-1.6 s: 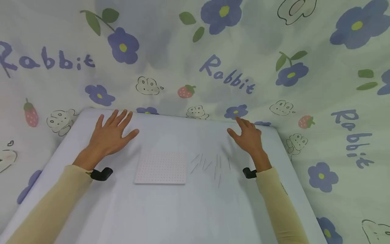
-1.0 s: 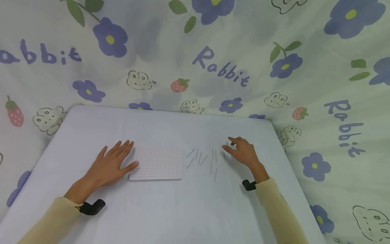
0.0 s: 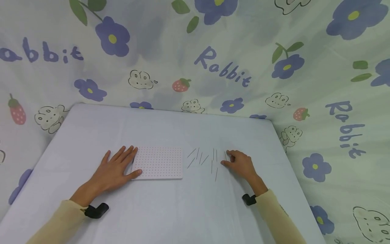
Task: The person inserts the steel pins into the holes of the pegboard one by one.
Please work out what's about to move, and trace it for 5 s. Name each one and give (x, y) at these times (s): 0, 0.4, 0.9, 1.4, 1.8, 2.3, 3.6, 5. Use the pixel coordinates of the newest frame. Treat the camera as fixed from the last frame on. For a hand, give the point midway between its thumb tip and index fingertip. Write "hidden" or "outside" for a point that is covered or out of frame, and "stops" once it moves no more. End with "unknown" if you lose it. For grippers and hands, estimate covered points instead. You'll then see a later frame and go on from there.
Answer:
thin steel pin: (225, 155) (225, 155) (224, 154) (223, 156) (221, 158) (221, 158) (206, 148) (171, 146)
right hand: (218, 158) (219, 158) (219, 158) (218, 160) (218, 161) (218, 161) (203, 150) (168, 148)

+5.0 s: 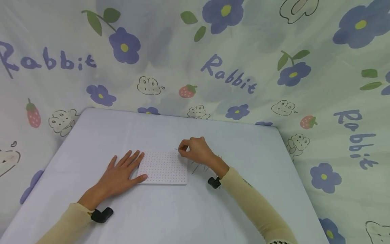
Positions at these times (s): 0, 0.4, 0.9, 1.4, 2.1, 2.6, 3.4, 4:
thin steel pin: (177, 150) (175, 156) (170, 158) stops
right hand: (173, 152) (169, 154) (163, 156) (161, 158) (162, 160) (163, 160) (190, 156) (209, 159)

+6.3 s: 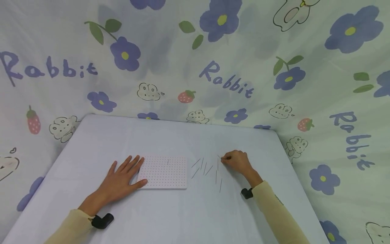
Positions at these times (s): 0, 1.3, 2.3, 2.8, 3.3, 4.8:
thin steel pin: (220, 157) (220, 158) (210, 152) (199, 156) (188, 158) (171, 163)
right hand: (215, 161) (217, 160) (206, 154) (194, 153) (182, 155) (164, 163)

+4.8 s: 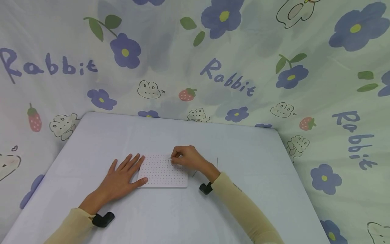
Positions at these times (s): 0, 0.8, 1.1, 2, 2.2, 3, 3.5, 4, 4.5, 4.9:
right hand: (165, 162) (164, 163) (164, 164) (165, 163) (165, 163) (172, 162) (193, 158) (209, 160) (211, 164) (212, 166)

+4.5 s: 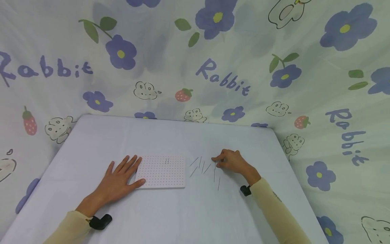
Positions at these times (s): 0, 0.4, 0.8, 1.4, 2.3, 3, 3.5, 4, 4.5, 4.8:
thin steel pin: (215, 163) (215, 164) (214, 168) (214, 166) (214, 167) (211, 164) (206, 160) (201, 159) (193, 160) (188, 161)
right hand: (208, 164) (209, 166) (210, 167) (211, 168) (211, 167) (208, 165) (203, 163) (196, 159) (187, 159) (183, 159)

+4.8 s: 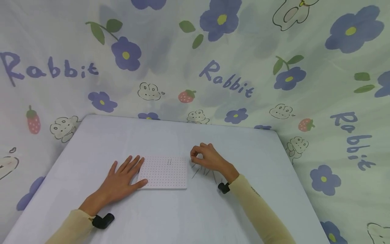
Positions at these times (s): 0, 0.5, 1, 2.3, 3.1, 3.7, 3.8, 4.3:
thin steel pin: (191, 162) (183, 161) (177, 161) (170, 161) stops
right hand: (185, 160) (177, 159) (171, 159) (164, 162) (164, 162) (165, 163) (165, 163) (172, 162)

